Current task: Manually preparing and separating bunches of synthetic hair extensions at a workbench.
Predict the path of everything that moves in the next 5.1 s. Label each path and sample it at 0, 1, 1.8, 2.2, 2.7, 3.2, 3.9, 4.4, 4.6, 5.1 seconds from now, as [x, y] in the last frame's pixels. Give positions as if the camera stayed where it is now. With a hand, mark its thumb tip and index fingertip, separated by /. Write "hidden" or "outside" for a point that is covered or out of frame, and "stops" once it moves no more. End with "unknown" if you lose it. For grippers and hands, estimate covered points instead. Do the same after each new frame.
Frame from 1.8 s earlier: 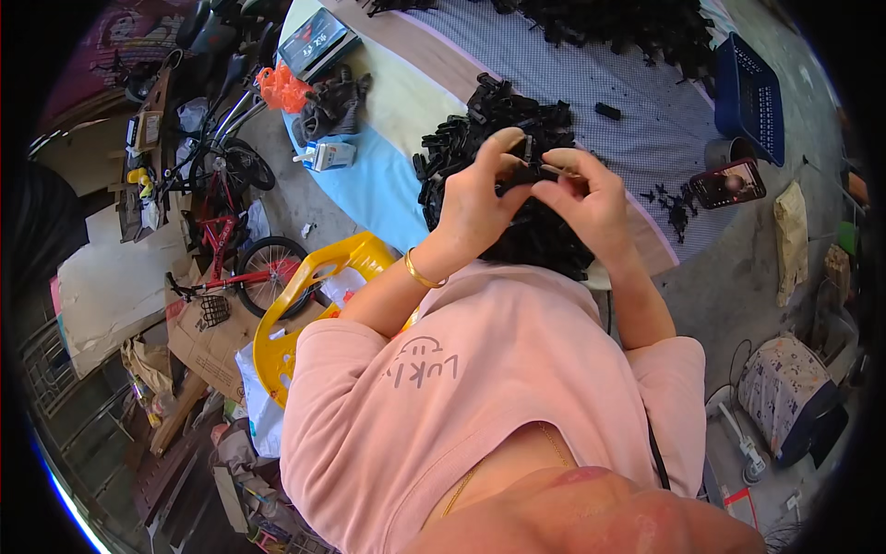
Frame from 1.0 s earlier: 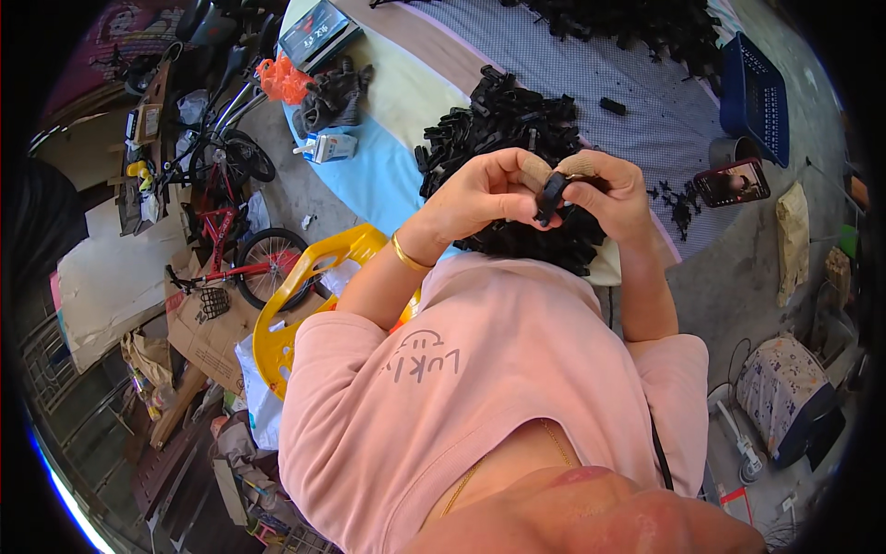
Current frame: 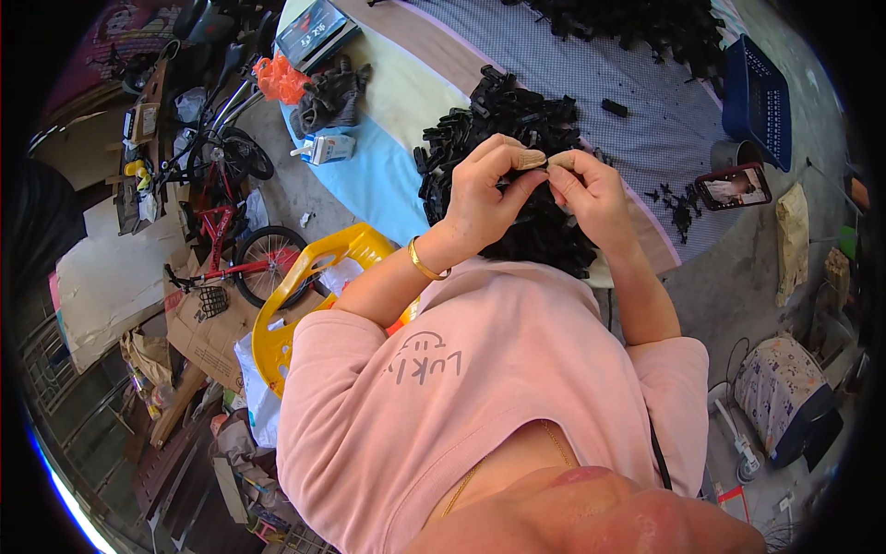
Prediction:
small metal trimming blade: [574, 125] [604, 65] [548, 135] [558, 152] [571, 175] [578, 185] [552, 161] [639, 49] [636, 52] [609, 80]
black plastic clip: hidden [591, 63] [530, 134] [525, 153] [550, 169] [554, 196] [536, 162] hidden hidden hidden
left hand: [538, 178]/[535, 158] [536, 159]/[524, 101] [544, 156]/[544, 123] [536, 160]/[540, 138] [535, 195]/[557, 136] [551, 210]/[550, 188] [543, 175]/[541, 150] [527, 187]/[533, 163] [534, 209]/[544, 183] [549, 197]/[564, 167]
right hand: [552, 169]/[546, 173] [590, 69]/[596, 69] [552, 142]/[540, 141] [548, 150]/[539, 152] [561, 182]/[562, 162] [569, 193]/[559, 182] [555, 164]/[552, 169] [630, 47]/[644, 42] [634, 54]/[643, 55] [620, 56]/[628, 57]

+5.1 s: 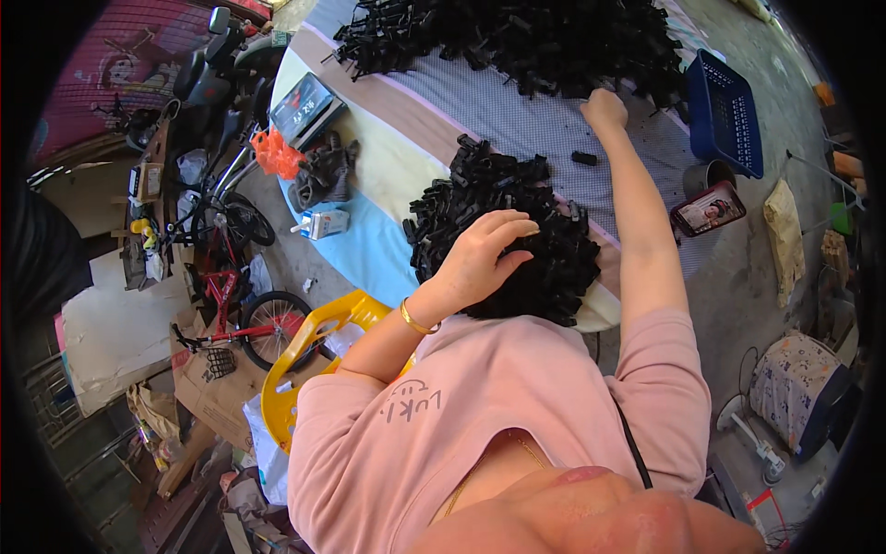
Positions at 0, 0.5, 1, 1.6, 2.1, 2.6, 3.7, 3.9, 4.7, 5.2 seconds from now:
small metal trimming blade: [575, 131] [527, 195] [524, 211] [524, 219] [552, 236] [533, 228] [580, 72] [583, 73] [536, 251] [536, 244]
black plastic clip: hidden [525, 213] [513, 205] [512, 213] [511, 222] [517, 231] hidden hidden hidden hidden
black plastic clip: hidden hidden hidden hidden hidden hidden hidden hidden [524, 225] [496, 210]
left hand: [524, 257]/[534, 228] [521, 220]/[519, 155] [519, 222]/[505, 185] [514, 232]/[512, 212] [496, 213]/[516, 197] [527, 253]/[528, 209] [512, 254]/[515, 215] [515, 259]/[521, 222] [509, 260]/[532, 191] [497, 229]/[498, 190]
right hand: [586, 102]/[594, 101] [519, 203]/[526, 211] [537, 211]/[528, 214] [525, 222]/[518, 230] [538, 245]/[548, 236] [538, 231]/[534, 229] [573, 77]/[579, 62] [582, 74]/[587, 66] [524, 257]/[529, 248] [534, 251]/[535, 224]

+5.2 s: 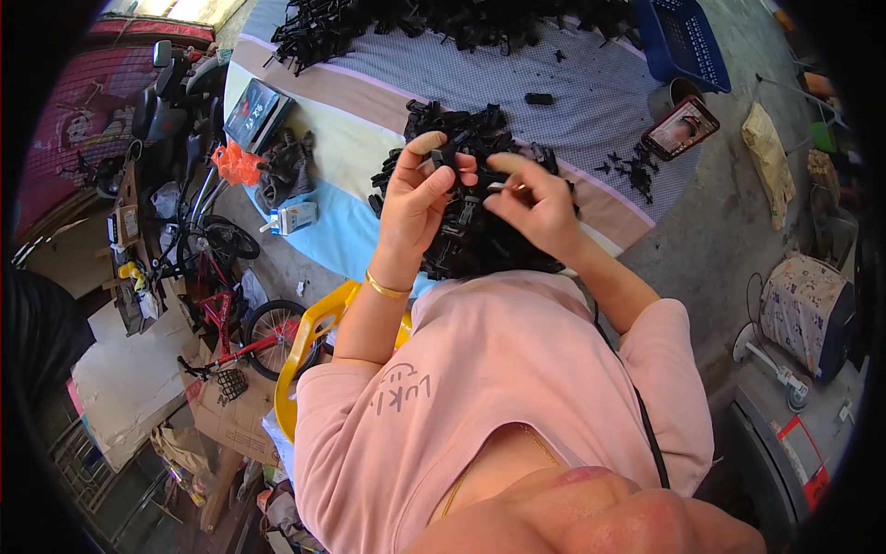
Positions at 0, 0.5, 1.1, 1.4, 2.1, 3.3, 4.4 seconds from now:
small metal trimming blade: [497, 187] [495, 179] [507, 192] [513, 199] [490, 191] hidden hidden
black plastic clip: [446, 159] [481, 178] [477, 172] [470, 182] [478, 189] [443, 191] hidden
left hand: [450, 177]/[446, 140] [496, 190]/[484, 161] [481, 183]/[477, 161] [449, 166]/[469, 152] [487, 204]/[482, 171] [450, 190]/[455, 174] [450, 213]/[472, 157]
right hand: [498, 195]/[492, 167] [506, 180]/[500, 183] [492, 182]/[492, 179] [502, 206]/[512, 199] [499, 193]/[487, 192] [501, 52]/[524, 45] [487, 193]/[476, 179]

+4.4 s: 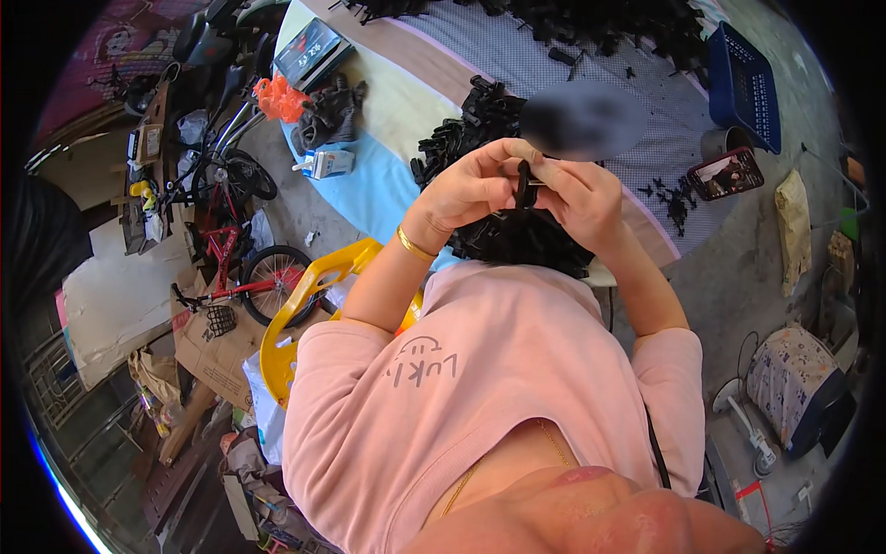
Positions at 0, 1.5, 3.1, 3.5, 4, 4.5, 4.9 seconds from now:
small metal trimming blade: hidden [546, 171] hidden hidden [529, 138] [539, 160] [525, 153]
black plastic clip: [562, 57] [562, 57] [562, 57] [561, 57] [512, 121] [504, 139] [503, 150]
left hand: [506, 193]/[537, 145] [535, 194]/[535, 134] [532, 181]/[532, 160] [529, 198]/[530, 172] [529, 166]/[513, 99] [516, 163]/[518, 130] [521, 165]/[516, 136]
right hand: [543, 183]/[540, 167] [541, 181]/[545, 161] [549, 167]/[541, 164] [566, 65]/[574, 55] [515, 145]/[517, 144] [532, 164]/[533, 165] [532, 154]/[531, 159]

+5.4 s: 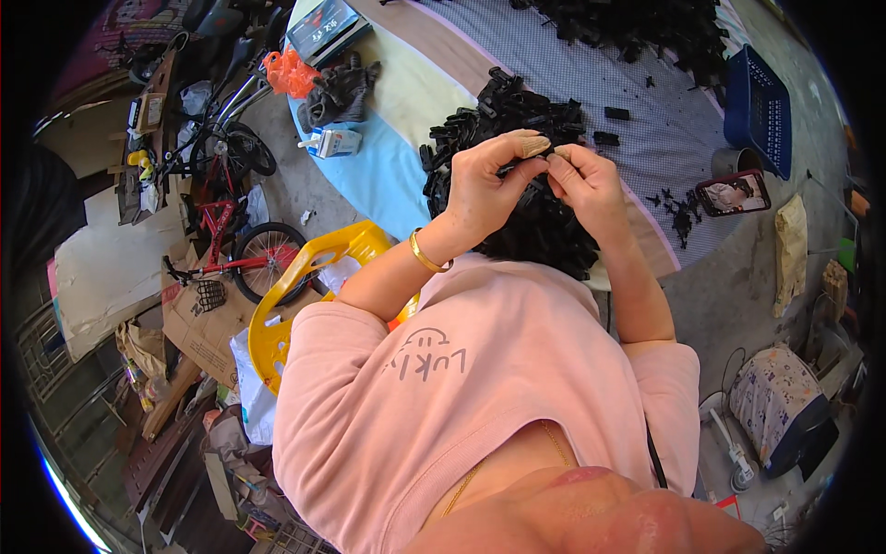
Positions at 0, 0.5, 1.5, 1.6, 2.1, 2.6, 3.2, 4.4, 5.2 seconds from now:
small metal trimming blade: [562, 165] [580, 181] [553, 176] [551, 178] [598, 88] [620, 43] [554, 168] hidden [571, 208]
black plastic clip: [540, 152] [539, 166] [543, 170] [539, 170] [529, 151] hidden hidden hidden hidden
black plastic clip: hidden hidden hidden hidden hidden hidden [540, 142] [538, 165] [553, 217]
left hand: [537, 165]/[538, 139] [528, 155]/[548, 136] [547, 186]/[551, 157] [548, 184]/[549, 155] [536, 171]/[540, 142] [539, 165]/[538, 138] [553, 173]/[548, 113] [541, 175]/[547, 146] [544, 236]/[547, 208]
right hand: [550, 159]/[544, 167] [558, 189]/[568, 177] [565, 172]/[550, 171] [562, 175]/[547, 173] [574, 105]/[571, 105] [612, 45]/[620, 41] [552, 174]/[552, 160] [553, 167]/[542, 166] [562, 223]/[563, 207]

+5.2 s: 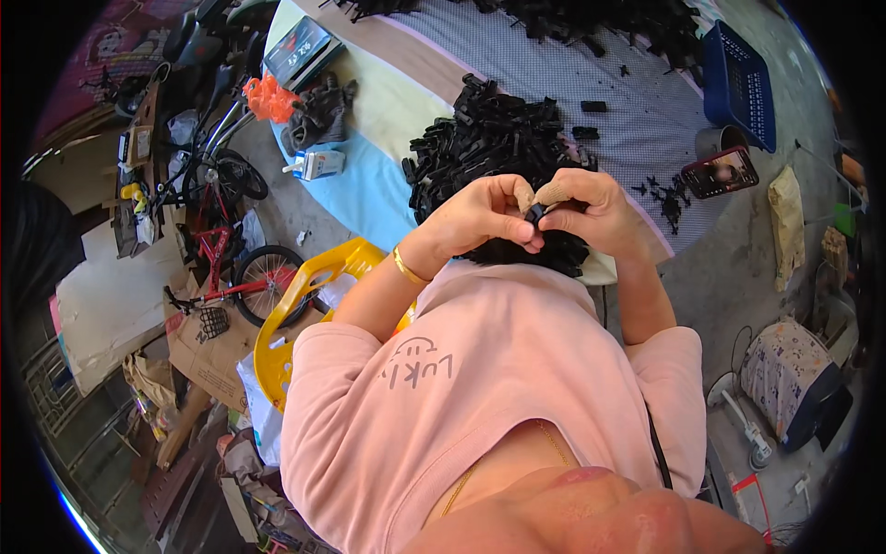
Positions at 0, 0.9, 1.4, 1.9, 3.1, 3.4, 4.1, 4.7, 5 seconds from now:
small metal trimming blade: [551, 206] [533, 212] [525, 214] hidden hidden [485, 189] hidden hidden hidden
black plastic clip: [534, 217] [522, 217] [521, 206] [516, 227] [450, 182] [476, 186] hidden hidden hidden
black plastic clip with stem: hidden hidden hidden hidden hidden hidden hidden [587, 57] [481, 149]
left hand: [526, 237]/[528, 208] [528, 219]/[527, 206] [527, 225]/[518, 199] [520, 242]/[515, 221] [443, 191]/[448, 167] [472, 196]/[473, 172] [464, 173]/[458, 150] [425, 142]/[421, 129] [462, 132]/[497, 131]
right hand: [544, 222]/[543, 206] [539, 209]/[536, 218] [533, 216]/[528, 223] [530, 232]/[526, 239] [567, 167]/[557, 162] [498, 187]/[493, 188] [537, 139]/[538, 130] [588, 65]/[597, 56] [519, 139]/[499, 118]

